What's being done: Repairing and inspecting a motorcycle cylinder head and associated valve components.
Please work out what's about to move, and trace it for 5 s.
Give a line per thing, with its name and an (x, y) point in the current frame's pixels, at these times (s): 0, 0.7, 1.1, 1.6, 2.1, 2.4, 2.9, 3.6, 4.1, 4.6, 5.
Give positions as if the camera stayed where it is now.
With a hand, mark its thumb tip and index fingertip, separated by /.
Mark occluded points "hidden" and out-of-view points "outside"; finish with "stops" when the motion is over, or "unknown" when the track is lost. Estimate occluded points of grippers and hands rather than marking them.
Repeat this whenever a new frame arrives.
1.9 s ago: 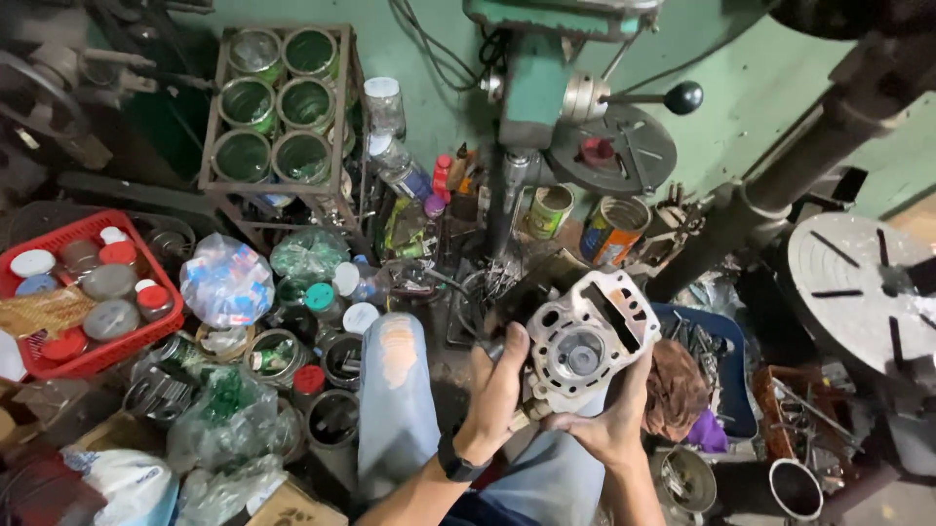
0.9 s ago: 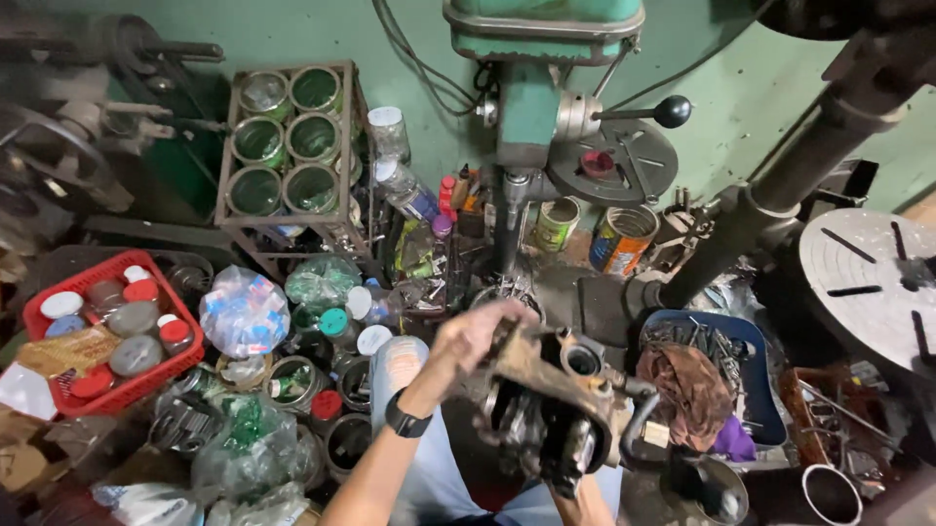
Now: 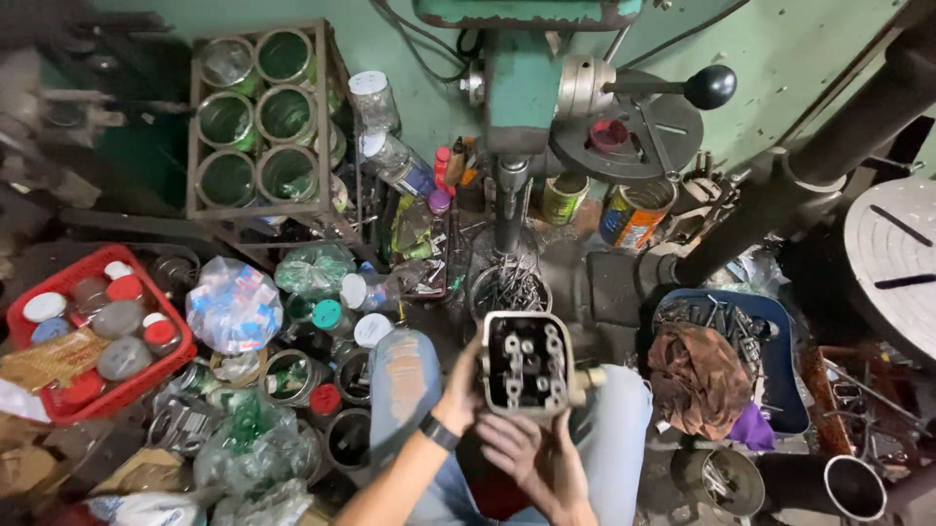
motorcycle cylinder head: (526, 365) (518, 299) (517, 293) (521, 293) (522, 295) (523, 293) (525, 289) (528, 291) stops
left hand: (482, 326)/(516, 335) (476, 278)/(490, 283) (477, 274)/(491, 270) (479, 271)/(500, 270) (482, 274)/(499, 276) (483, 273)/(502, 273) (485, 274)/(504, 275) stops
right hand: (570, 417)/(509, 409) (576, 351)/(582, 337) (524, 261)/(535, 250) (526, 258)/(535, 244) (527, 259)/(536, 246) (527, 258)/(536, 243) (532, 257)/(540, 240) (534, 258)/(542, 244) (530, 259)/(542, 248) (526, 258)/(537, 246) (542, 261)/(550, 248)

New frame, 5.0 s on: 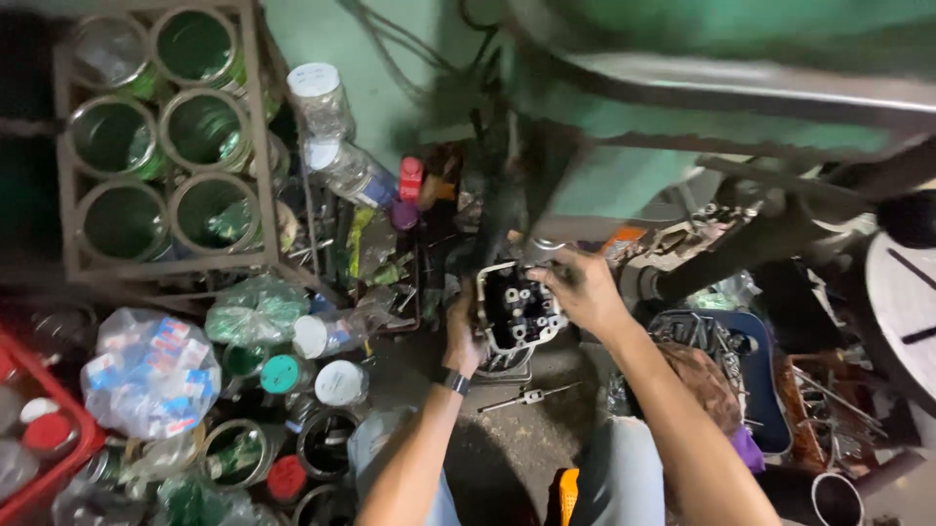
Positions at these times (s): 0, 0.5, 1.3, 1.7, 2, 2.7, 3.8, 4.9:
motorcycle cylinder head: (521, 305) (524, 306) (524, 303) (533, 303) (535, 310) (532, 314) (531, 310) (554, 319)
large steel combination wrench: hidden (702, 195) (614, 398) (437, 301) (437, 272) (612, 336) (578, 372) hidden
left hand: (465, 283)/(486, 285) (467, 279)/(490, 270) (471, 278)/(484, 296) (476, 278)/(489, 302) (480, 281)/(493, 303) (479, 281)/(493, 304) (475, 286)/(494, 302) (502, 283)/(517, 281)
right hand: (538, 274)/(545, 257) (701, 208)/(717, 207) (590, 409)/(575, 386) (419, 307)/(418, 295) (432, 259)/(429, 246) (631, 294)/(612, 298) (582, 338)/(573, 331) (712, 209)/(698, 201)

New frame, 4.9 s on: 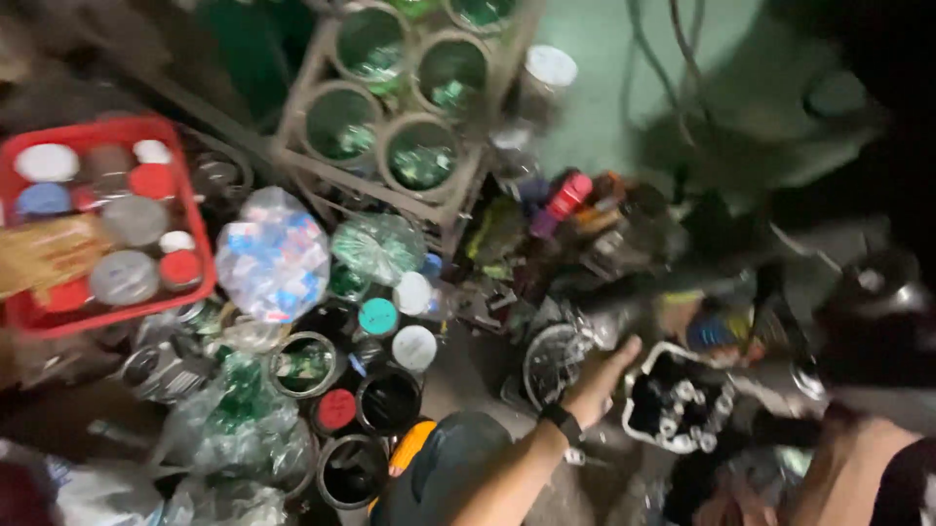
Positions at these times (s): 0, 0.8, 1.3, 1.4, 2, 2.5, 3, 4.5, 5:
motorcycle cylinder head: (679, 400) (655, 389) (660, 394) (661, 409) (640, 396) (627, 381) (619, 370) (582, 352) (591, 358)
large steel combination wrench: hidden (719, 469) (793, 434) (794, 414) outside (858, 347) stops
left hand: (633, 339)/(640, 342) (601, 337)/(613, 346) (603, 343)/(612, 359) (614, 340)/(629, 359) (587, 347)/(597, 358) (541, 322)/(537, 310) (896, 268)/outside (771, 329)/(782, 294) (761, 324)/(772, 305)
right hand: (915, 381)/(894, 364) (736, 454)/(727, 434) (808, 409)/(783, 404) (807, 399)/(792, 390) outside (826, 375)/(836, 361) (648, 387)/(692, 338) (622, 365)/(620, 343) (627, 371)/(627, 365)

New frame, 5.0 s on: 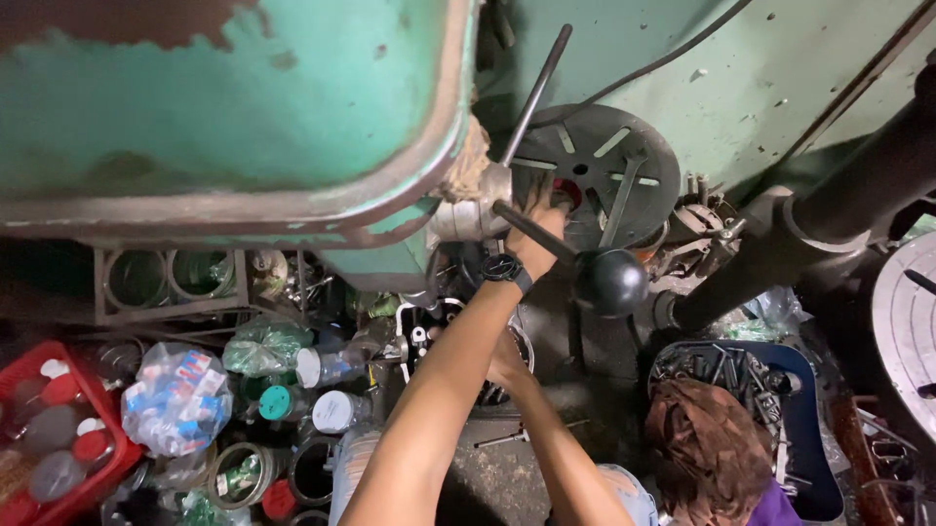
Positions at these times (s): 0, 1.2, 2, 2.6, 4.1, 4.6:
motorcycle cylinder head: (436, 340) (469, 342) (468, 346) (459, 346) (454, 346) (448, 347)
left hand: (560, 233)/(564, 211) (414, 314)/(451, 310) (416, 320)/(441, 314) (408, 320)/(435, 312) (404, 319)/(431, 314) (400, 319)/(425, 311)
right hand: (441, 341)/(458, 333) (458, 334)/(470, 317) (461, 335)/(470, 313) (450, 338)/(465, 310) (441, 339)/(455, 313) (431, 350)/(447, 306)

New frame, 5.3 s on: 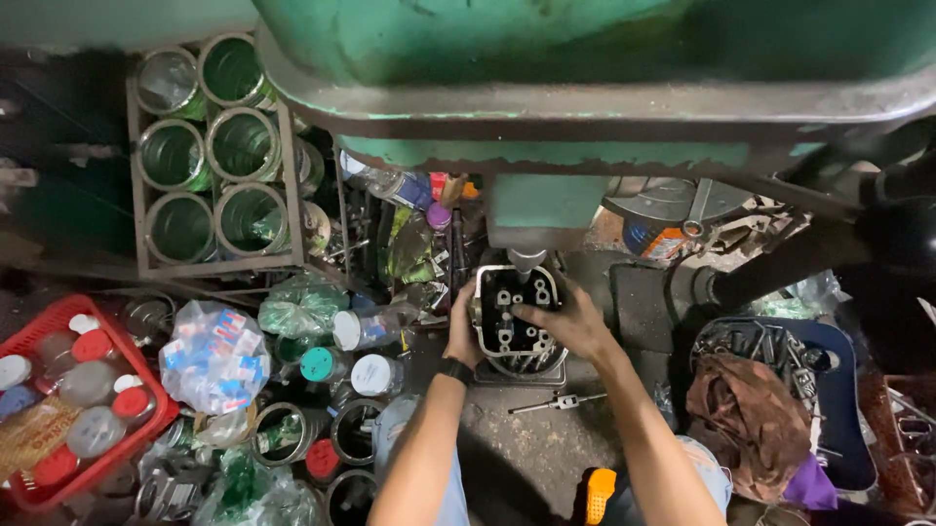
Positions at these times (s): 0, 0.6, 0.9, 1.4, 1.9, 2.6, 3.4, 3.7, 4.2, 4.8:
motorcycle cylinder head: (515, 311) (515, 316) (516, 311) (515, 315) (511, 314) (490, 302) (500, 306) (488, 303) (518, 293) (528, 312)
left hand: (472, 283)/(499, 281) (472, 283)/(499, 280) (473, 283)/(502, 280) (471, 286)/(499, 286) (467, 287)/(491, 284) (640, 248)/(650, 204) (623, 203)/(622, 187) (621, 199)/(624, 160) (430, 268)/(434, 261) (472, 284)/(502, 279)
right hand: (519, 311)/(528, 280) (519, 315)/(526, 280) (518, 313)/(524, 280) (519, 313)/(525, 273) (516, 315)/(525, 273) (507, 315)/(512, 288) (512, 313)/(513, 288) (508, 313)/(511, 284) (519, 292)/(528, 264) (533, 313)/(537, 292)

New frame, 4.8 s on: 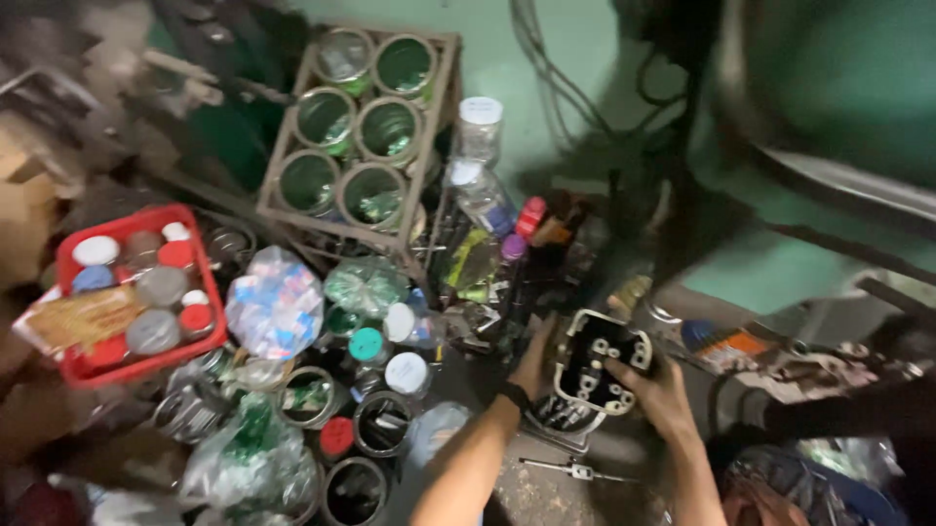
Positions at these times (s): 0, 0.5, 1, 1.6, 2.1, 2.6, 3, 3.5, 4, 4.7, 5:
motorcycle cylinder head: (603, 362) (595, 364) (588, 360) (581, 357) (579, 357) (579, 360) (581, 362) (577, 362) stops
left hand: (552, 317)/(581, 323) (554, 319)/(580, 320) (551, 318)/(577, 326) (546, 315)/(572, 323) (541, 318)/(566, 325) (542, 320)/(565, 326) (543, 323)/(566, 330) (540, 323)/(563, 328) (540, 321)/(565, 330) (537, 321)/(562, 330) (534, 319)/(557, 326)
right hand: (613, 364)/(620, 347) (607, 364)/(614, 345) (594, 358)/(604, 338) (589, 355)/(597, 335) (587, 354)/(598, 335) (588, 358)/(596, 339) (589, 360)/(600, 335) (587, 363)/(599, 337) (587, 361)/(598, 333) (586, 359)/(593, 333) (582, 359)/(593, 339)

